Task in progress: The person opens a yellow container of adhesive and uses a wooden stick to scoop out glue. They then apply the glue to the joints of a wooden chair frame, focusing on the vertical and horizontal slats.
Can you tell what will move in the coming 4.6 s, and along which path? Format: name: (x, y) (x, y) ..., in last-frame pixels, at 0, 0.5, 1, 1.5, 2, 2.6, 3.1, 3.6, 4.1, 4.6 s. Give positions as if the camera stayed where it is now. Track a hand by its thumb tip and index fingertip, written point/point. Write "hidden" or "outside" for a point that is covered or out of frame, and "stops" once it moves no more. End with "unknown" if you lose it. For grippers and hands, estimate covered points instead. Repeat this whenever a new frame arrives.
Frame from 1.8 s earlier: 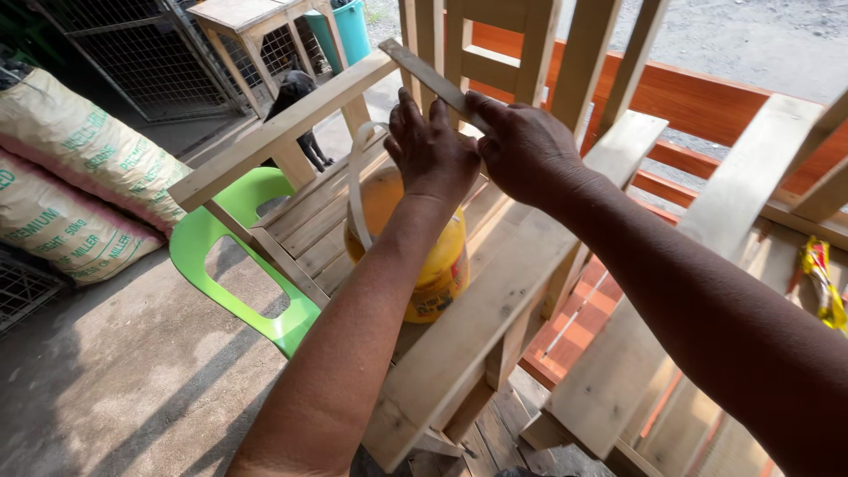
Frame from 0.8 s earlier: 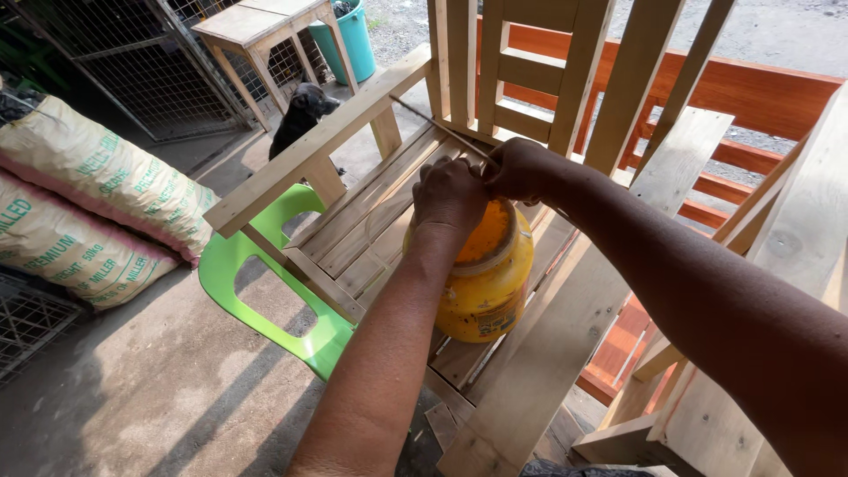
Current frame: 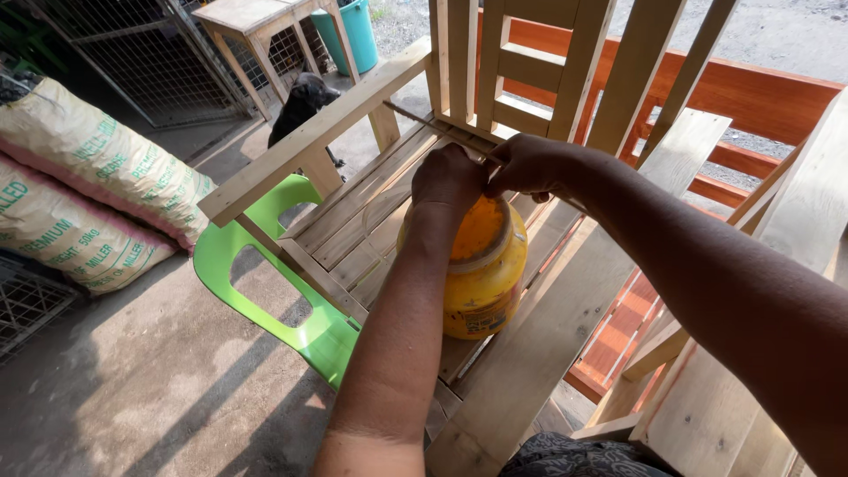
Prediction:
yellow adhesive container: (480, 272) (480, 272) (480, 272) (480, 272) (480, 272) (480, 272) (465, 284) (461, 255) (771, 204) outside
translucent round lid: (477, 231) (483, 231) (475, 226) (474, 227) (442, 219) (427, 224) (421, 254) (399, 245) (652, 155) outside
flat wooden stick: (498, 162) (493, 167) (485, 156) (484, 152) (478, 146) (513, 168) (505, 200) (497, 178) outside outside
left hand: (497, 159)/(464, 169) (461, 166)/(441, 170) (476, 158)/(457, 167) (471, 146)/(456, 163) (408, 147)/(418, 158) (405, 164)/(414, 172) (420, 199)/(413, 184) (423, 189)/(408, 183) (796, 17)/outside outside
right hand: (488, 196)/(483, 188) (477, 212)/(501, 196) (475, 209)/(487, 190) (473, 206)/(472, 178) (441, 146)/(446, 160) (468, 181)/(473, 167) (476, 222)/(496, 221) (477, 192)/(486, 197) outside outside

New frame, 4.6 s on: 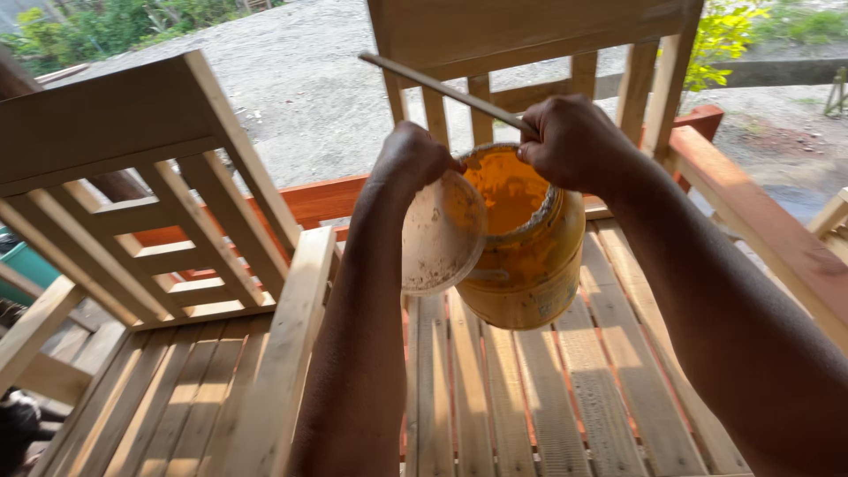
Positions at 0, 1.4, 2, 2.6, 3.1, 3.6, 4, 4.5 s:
yellow adhesive container: (518, 241) (593, 307) (591, 322) (605, 328) (603, 321) (597, 323) (594, 323) (591, 315)
translucent round lid: (439, 231) (501, 289) (499, 284) (516, 295) (530, 299) (531, 302) (530, 303) (522, 285)
flat wooden stick: (550, 136) (733, 216) (824, 194) (653, 180) (620, 203) (628, 210) (648, 207) (689, 188)
left hand: (463, 165)/(438, 169) (527, 230)/(522, 247) (531, 228)/(532, 233) (556, 237)/(556, 228) (572, 228)/(563, 229) (570, 231)/(562, 230) (565, 230)/(560, 230) (534, 209)/(546, 222)
right hand: (522, 152)/(534, 151) (645, 217)/(661, 205) (724, 226)/(729, 236) (594, 243)/(609, 251) (591, 270)/(604, 280) (597, 273)/(599, 283) (599, 272)/(602, 280) (624, 238)/(625, 242)

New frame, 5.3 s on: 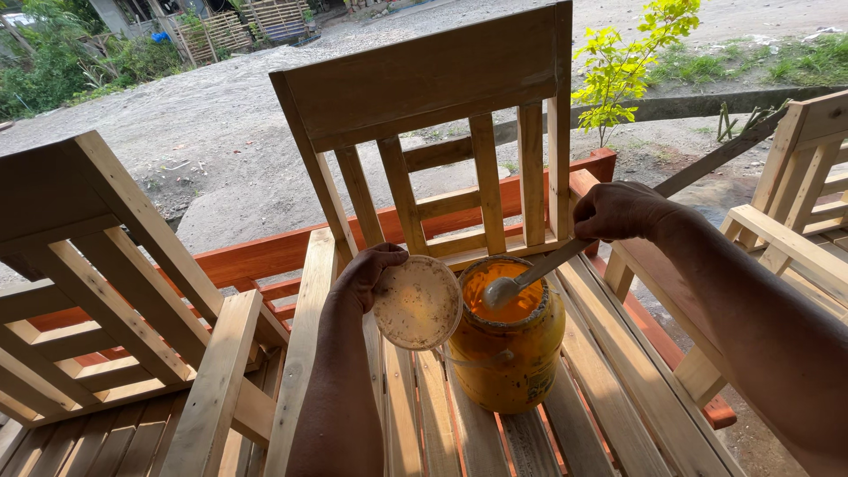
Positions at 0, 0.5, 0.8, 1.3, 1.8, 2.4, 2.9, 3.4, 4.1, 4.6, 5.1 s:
translucent round lid: (417, 302) (418, 302) (418, 302) (420, 305) (427, 305) (430, 304) (430, 303) (436, 304) (449, 296) (463, 293) (480, 284)
flat wooden stick: (629, 212) (618, 208) (619, 205) (632, 215) (640, 221) (663, 223) (681, 207) (690, 194) (693, 185) (715, 188) (716, 174)
left hand: (405, 253)/(407, 253) (410, 252)/(409, 255) (410, 254)/(409, 256) (412, 255)/(412, 260) (415, 255)/(417, 265) (420, 258)/(421, 265) (420, 256)/(421, 264) (430, 258)/(428, 266) (445, 253)/(440, 264) (459, 248)/(455, 261) (477, 238)/(470, 251)
right hand: (581, 235)/(588, 240) (557, 264)/(556, 258) (552, 265)/(555, 260) (573, 253)/(575, 252) (587, 242)/(590, 243) (611, 249)/(616, 249) (630, 232)/(643, 228) (642, 220)/(651, 214) (643, 220)/(648, 213) (647, 227)/(657, 220) (660, 188)/(668, 191)

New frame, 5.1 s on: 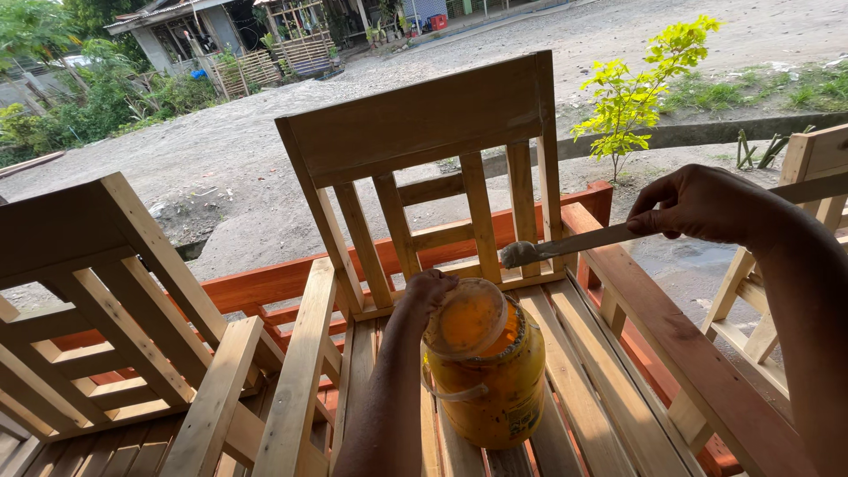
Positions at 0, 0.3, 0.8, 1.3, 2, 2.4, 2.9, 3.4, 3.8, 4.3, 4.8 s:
yellow adhesive container: (486, 372) (486, 372) (498, 367) (590, 351) stops
translucent round lid: (465, 318) (484, 320) (595, 307) stops
flat wooden stick: (682, 217) (667, 214) (647, 221) (569, 252) (378, 339) (382, 331) (391, 332) (395, 333) (392, 336) (384, 345) (375, 343)
left hand: (462, 273)/(455, 285) (482, 274)/(469, 283) (433, 311)/(464, 331) (503, 292)/(509, 294) (380, 299)/(391, 311) (384, 299)/(393, 311) (391, 308)/(402, 318) (393, 311)/(407, 321) (390, 319)/(403, 317) (382, 332)/(394, 324) (374, 337)/(386, 330)
right hand: (628, 230)/(638, 232) (617, 220)/(622, 219) (599, 221)/(600, 218) (541, 241)/(528, 229) (398, 313)/(414, 293) (422, 270)/(426, 248) (413, 265)/(411, 253) (420, 277)/(417, 244) (413, 290)/(394, 256) (441, 289)/(432, 271) (433, 305)/(435, 292)

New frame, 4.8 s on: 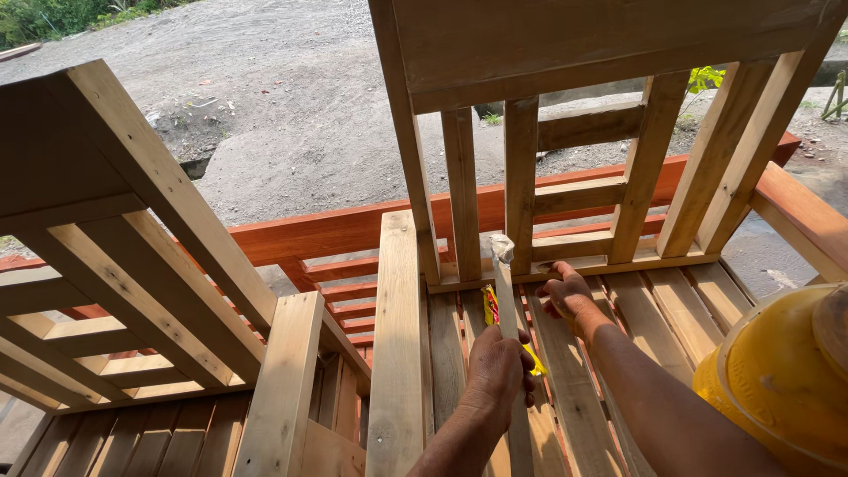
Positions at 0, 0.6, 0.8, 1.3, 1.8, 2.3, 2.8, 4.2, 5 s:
flat wooden stick: (513, 360) (515, 351) (513, 347) (513, 342) (513, 342) (513, 342) (509, 338) (511, 343) (515, 352)
left hand: (513, 352)/(524, 340) (517, 347)/(529, 336) (513, 344)/(526, 334) (515, 338)/(527, 329) (517, 337)/(527, 327) (517, 339)/(527, 327) (512, 335)/(523, 325) (513, 336)/(526, 329) (516, 342)/(530, 333)
right hand: (547, 288)/(545, 269) (538, 285)/(535, 270) (537, 290)/(536, 268) (533, 292)/(538, 284) (537, 298)/(539, 275) (539, 295)/(549, 276) (532, 297)/(535, 266) (544, 287)/(534, 240) (546, 303)/(539, 275)

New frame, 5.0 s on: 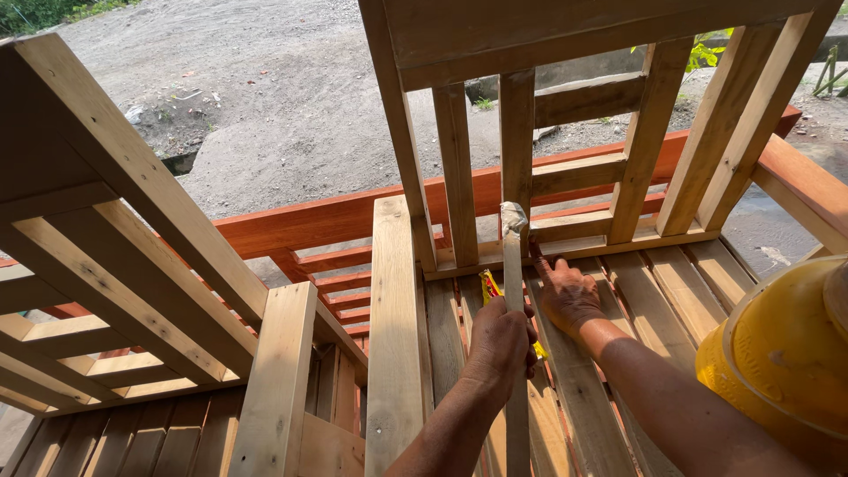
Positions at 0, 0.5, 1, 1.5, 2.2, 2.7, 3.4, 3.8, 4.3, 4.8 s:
right hand: (545, 285)/(537, 257) (535, 287)/(528, 256) (544, 279)/(527, 244) (527, 294)/(524, 265) (530, 267)/(535, 252) (538, 240)/(541, 236) (535, 257)/(525, 242) (537, 259)/(527, 243) (538, 257)/(521, 239) (514, 270)/(504, 245)

